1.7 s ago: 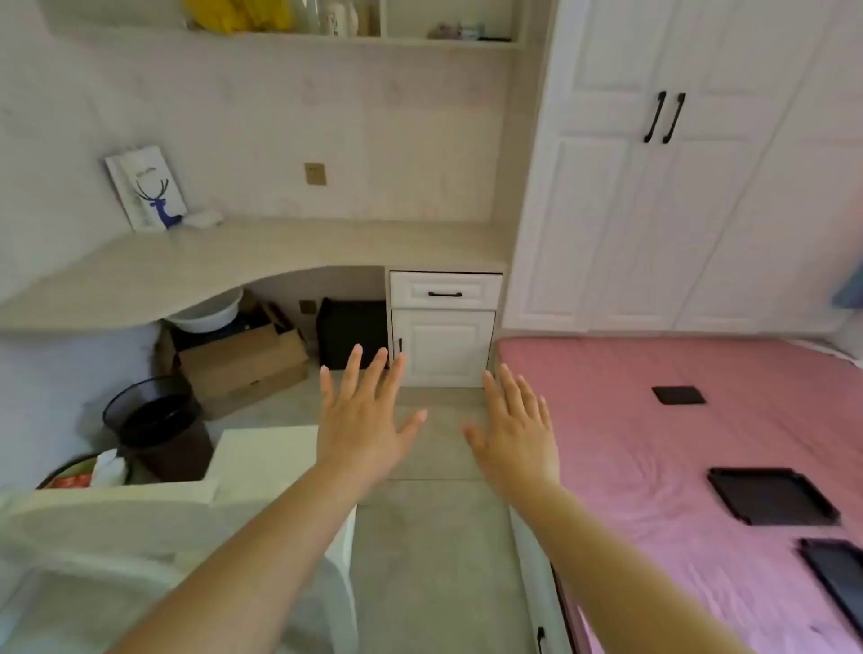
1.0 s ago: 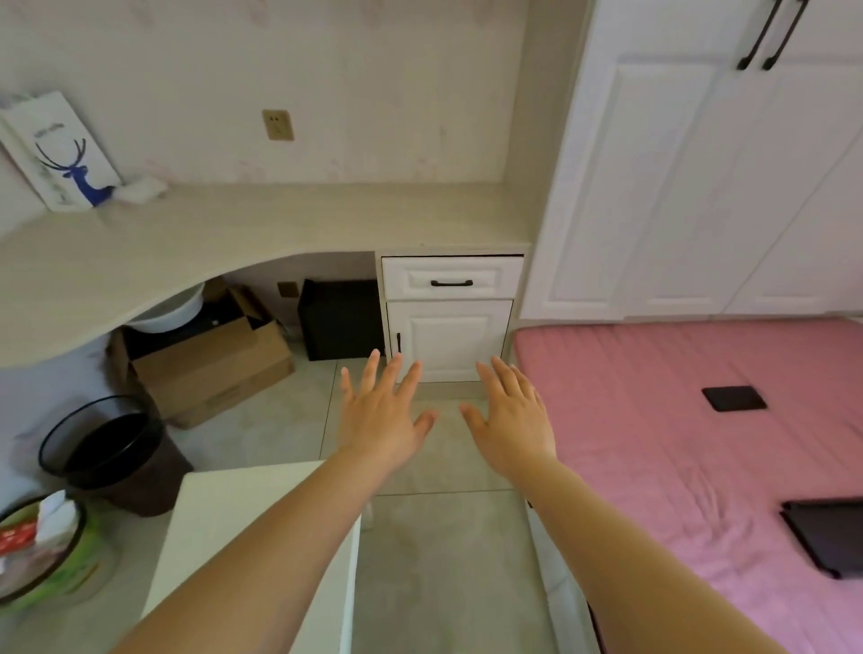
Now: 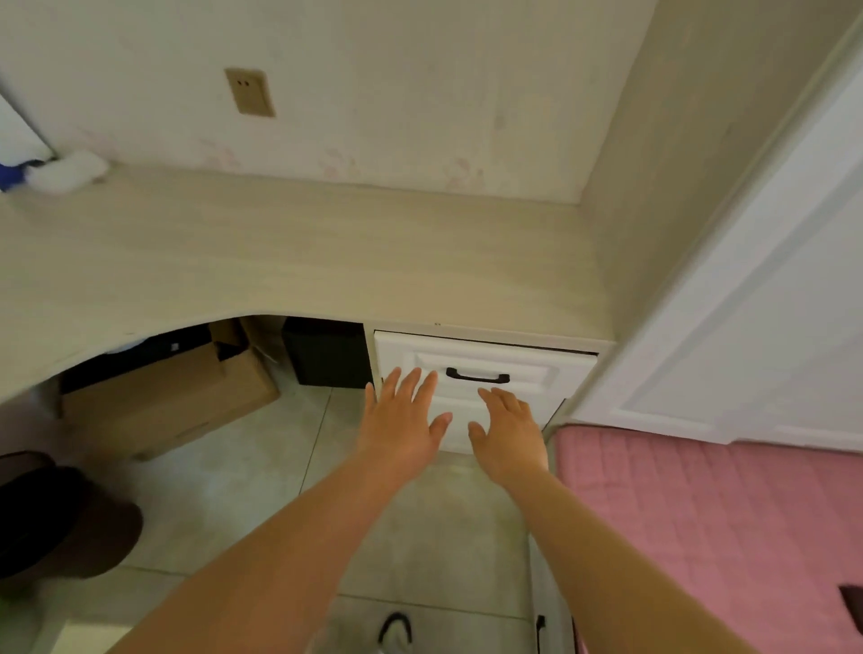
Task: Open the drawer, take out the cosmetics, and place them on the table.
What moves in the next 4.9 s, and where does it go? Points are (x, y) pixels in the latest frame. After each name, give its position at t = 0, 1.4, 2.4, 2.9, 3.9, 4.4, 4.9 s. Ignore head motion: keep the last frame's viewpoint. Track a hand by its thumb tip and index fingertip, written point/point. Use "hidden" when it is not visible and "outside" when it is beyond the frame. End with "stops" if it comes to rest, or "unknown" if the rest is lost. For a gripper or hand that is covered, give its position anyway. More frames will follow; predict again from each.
white drawer with black handle: (479, 373) (483, 370) (482, 404) (481, 422) (483, 431) stops
pair of gray-handled makeup brushes: hidden hidden (463, 403) (463, 403) (463, 403) (424, 417) (431, 415)
left hand: (448, 405)/(431, 364) (448, 396)/(453, 373) (439, 430)/(435, 428) (433, 458)/(434, 462) (423, 458)/(427, 464) (422, 468)/(428, 465) (428, 483)/(431, 482)
right hand: (472, 418)/(482, 384) (486, 419)/(481, 382) (492, 439)/(496, 430) (490, 477)/(496, 468) (499, 485)/(499, 495) (472, 484)/(465, 480) (474, 497)/(470, 504)

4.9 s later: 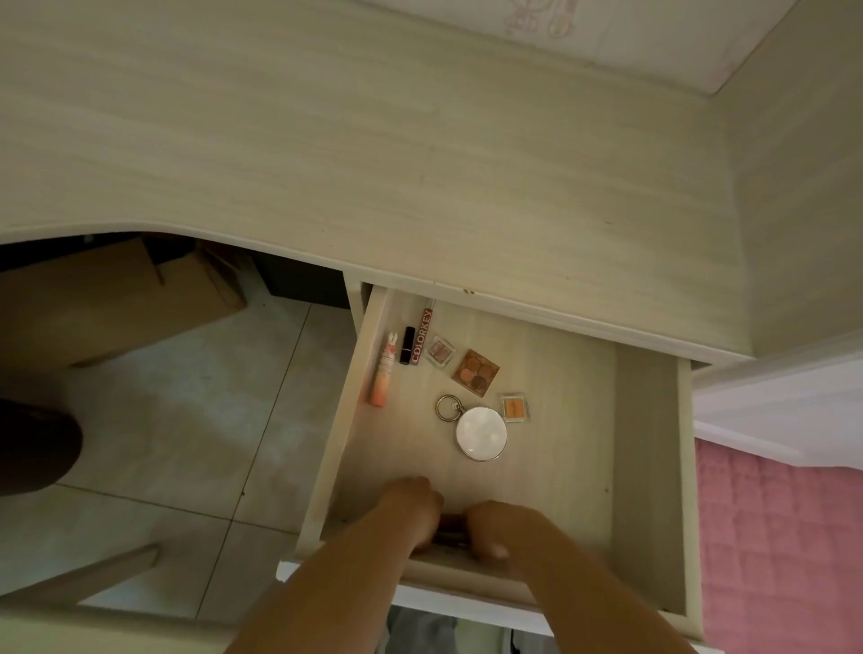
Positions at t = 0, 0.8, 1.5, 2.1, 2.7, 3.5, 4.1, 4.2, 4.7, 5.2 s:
brown lipstick tube: (449, 522) (441, 359) (431, 362) (437, 353) (514, 372) (464, 360) (271, 32) (233, 16) (222, 8) outside
pink tube with bunny cap: (384, 369) (384, 369) (417, 371) (439, 372) (514, 387) (464, 370) (305, 96) (271, 79) (250, 52) (273, 31)
small orange eyeshadow case: (514, 407) (514, 407) (514, 407) (522, 405) (531, 404) (496, 408) (343, 154) (307, 135) (267, 99) (289, 61)
round silver compact with key ring: (480, 433) (480, 433) (471, 422) (525, 414) (554, 403) (556, 422) (449, 201) (419, 183) (328, 90) (336, 66)
pair of gray-handled makeup brushes: (453, 538) (484, 417) (474, 398) (555, 394) (581, 407) (596, 443) (463, 217) (427, 189) (325, 43) (334, 19)
left hand: (420, 515)/(425, 504) (432, 374)/(418, 369) (398, 388)/(397, 374) (432, 395)/(410, 373) (513, 402)/(490, 392) (471, 380)/(450, 362) (355, 162)/(339, 158) (323, 140)/(307, 142) (284, 103)/(274, 108) (297, 71)/(281, 77)
right hand: (485, 545)/(476, 543) (471, 426)/(477, 429) (452, 441)/(486, 399) (506, 403)/(519, 421) (552, 373)/(538, 394) (541, 369)/(506, 399) (476, 170)/(450, 213) (436, 143)/(421, 205) (302, 97)/(376, 121) (309, 77)/(380, 88)

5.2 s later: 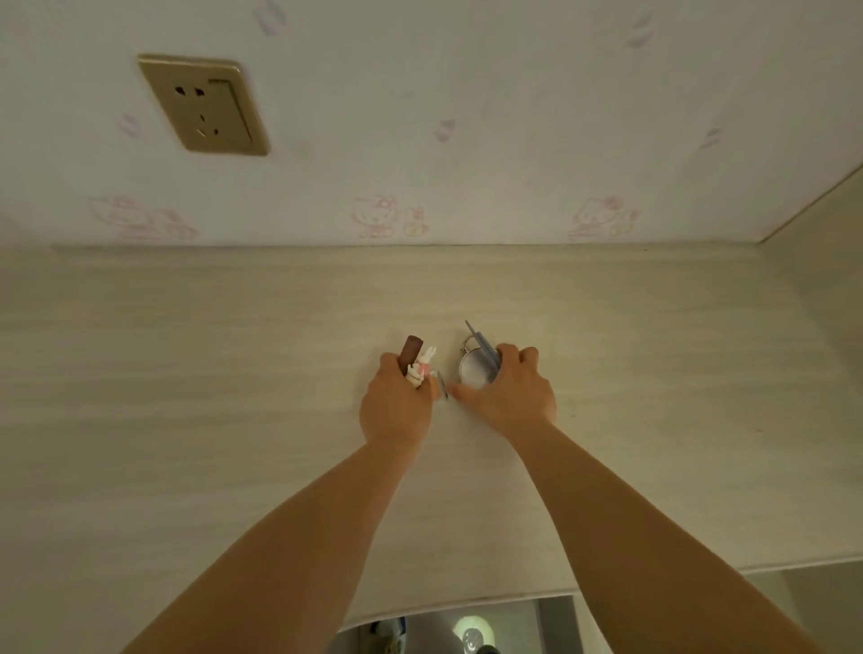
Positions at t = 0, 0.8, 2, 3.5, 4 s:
brown lipstick tube: (410, 353) (391, 365) (392, 361) (396, 374) (396, 374)
pink tube with bunny cap: (421, 368) (401, 381) (401, 377) (389, 398) (389, 398)
small orange eyeshadow case: (437, 387) (423, 405) (423, 416) stops
round silver compact with key ring: (476, 369) (470, 394) stops
pair of gray-handled makeup brushes: (487, 351) (513, 358) (513, 387) (503, 399) (503, 399)
red lip gloss tube: hidden hidden hidden (569, 571) (586, 563)
left hand: (422, 368)/(402, 372) (408, 374)/(373, 375) (403, 375)/(376, 336) (610, 592)/(559, 554) (592, 574)/(562, 553)
right hand: (444, 379)/(498, 352) (516, 370)/(526, 360) (525, 390)/(567, 380) (647, 592)/(631, 544) (607, 557)/(605, 540)

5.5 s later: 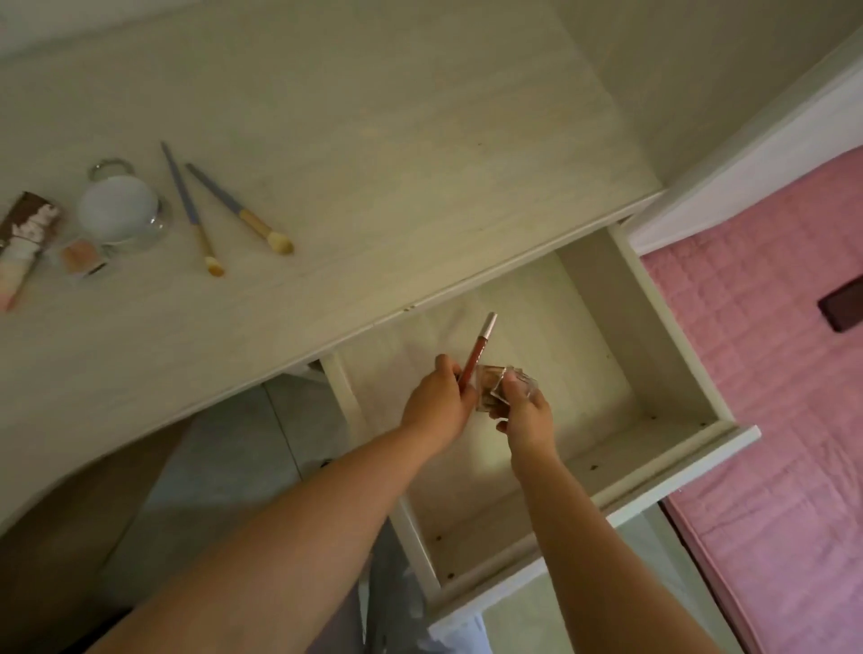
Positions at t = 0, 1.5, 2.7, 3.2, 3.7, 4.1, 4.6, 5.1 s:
white drawer with black handle: (526, 411) (526, 411) (526, 411) (531, 407) (526, 399) (505, 364) (494, 335) (489, 323)
black lipstick: hidden (258, 170) (255, 205) stops
red lip gloss tube: (477, 351) (302, 136) (301, 149) stops
brown eyeshadow palette: (494, 387) (330, 186) stops
small pink eyeshadow case: (516, 386) (387, 182) stops
left hand: (473, 374)/(460, 372) (294, 169)/(265, 155) (592, 530)/(559, 474) (556, 555)/(556, 512) (544, 529)/(553, 483) (495, 440)/(503, 399) (464, 387)/(470, 350) (450, 349)/(438, 263)
right hand: (508, 374)/(495, 375) (384, 165)/(422, 170) (581, 507)/(575, 470) (605, 506)/(588, 483) (635, 542)/(630, 513) (557, 410)/(548, 392) (524, 355)/(513, 335) (526, 364)/(510, 299)

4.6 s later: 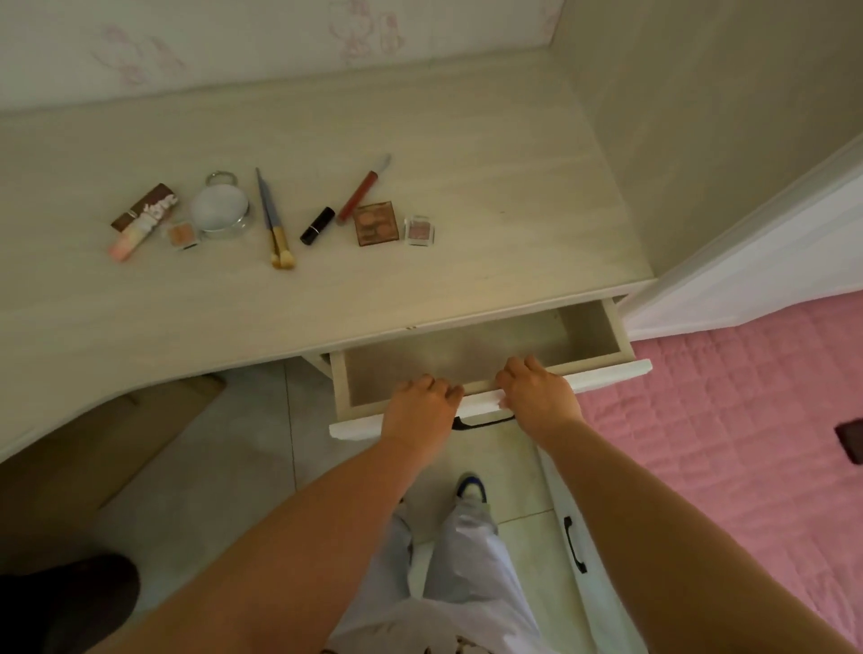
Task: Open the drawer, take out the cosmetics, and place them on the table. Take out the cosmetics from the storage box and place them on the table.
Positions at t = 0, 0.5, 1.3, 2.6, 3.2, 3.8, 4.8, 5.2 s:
white drawer with black handle: (483, 371) (479, 361) (470, 349) (483, 324) stops
left hand: (443, 405)/(457, 377) (439, 371)/(441, 297) (430, 349)/(432, 290) (609, 435)/(653, 385) outside outside outside outside
right hand: (501, 391)/(497, 373) (502, 400)/(500, 342) (481, 337)/(487, 274) (620, 448)/(672, 417) outside outside outside outside

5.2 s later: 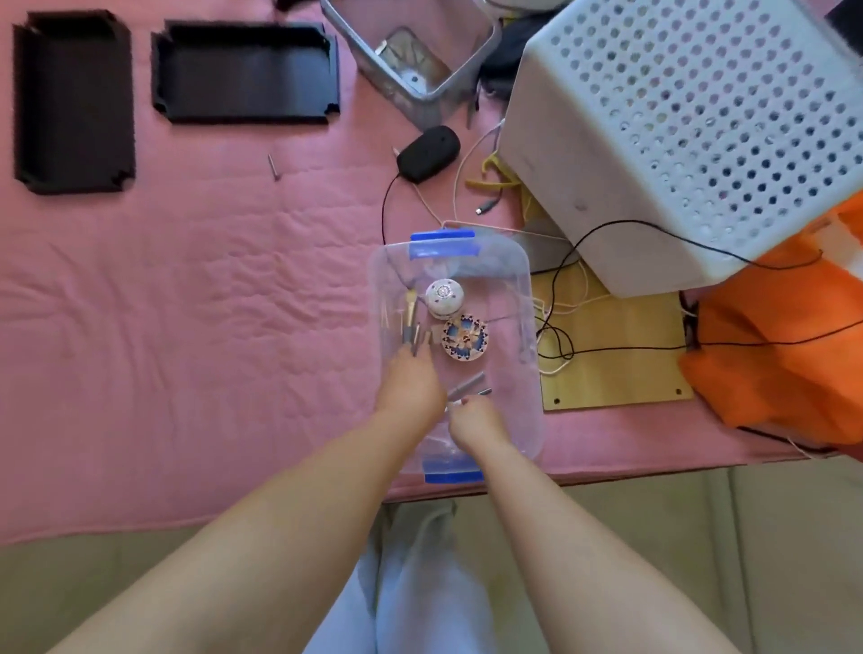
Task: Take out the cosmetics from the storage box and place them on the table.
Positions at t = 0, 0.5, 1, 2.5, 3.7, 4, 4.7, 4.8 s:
white patterned round compact: (444, 297) (444, 297) (444, 297) (446, 297) outside outside hidden hidden
blue and gold ornate compact: (464, 337) (464, 337) (464, 337) (453, 344) (20, 533) outside hidden hidden
bunch of gold-tipped makeup brushes: (411, 318) (411, 312) (426, 316) (435, 287) outside outside hidden hidden
bunch of silver cosmetic pencils: (467, 390) (468, 386) (469, 394) hidden (58, 455) outside hidden hidden
left hand: (425, 375)/(424, 342) (425, 352)/(403, 322) (418, 344)/(415, 343) (463, 303)/(431, 284) outside outside unknown
right hand: (454, 403)/(454, 412) (449, 382)/(466, 397) (462, 383)/(468, 398) (455, 360)/(469, 329) outside/(52, 477) outside unknown

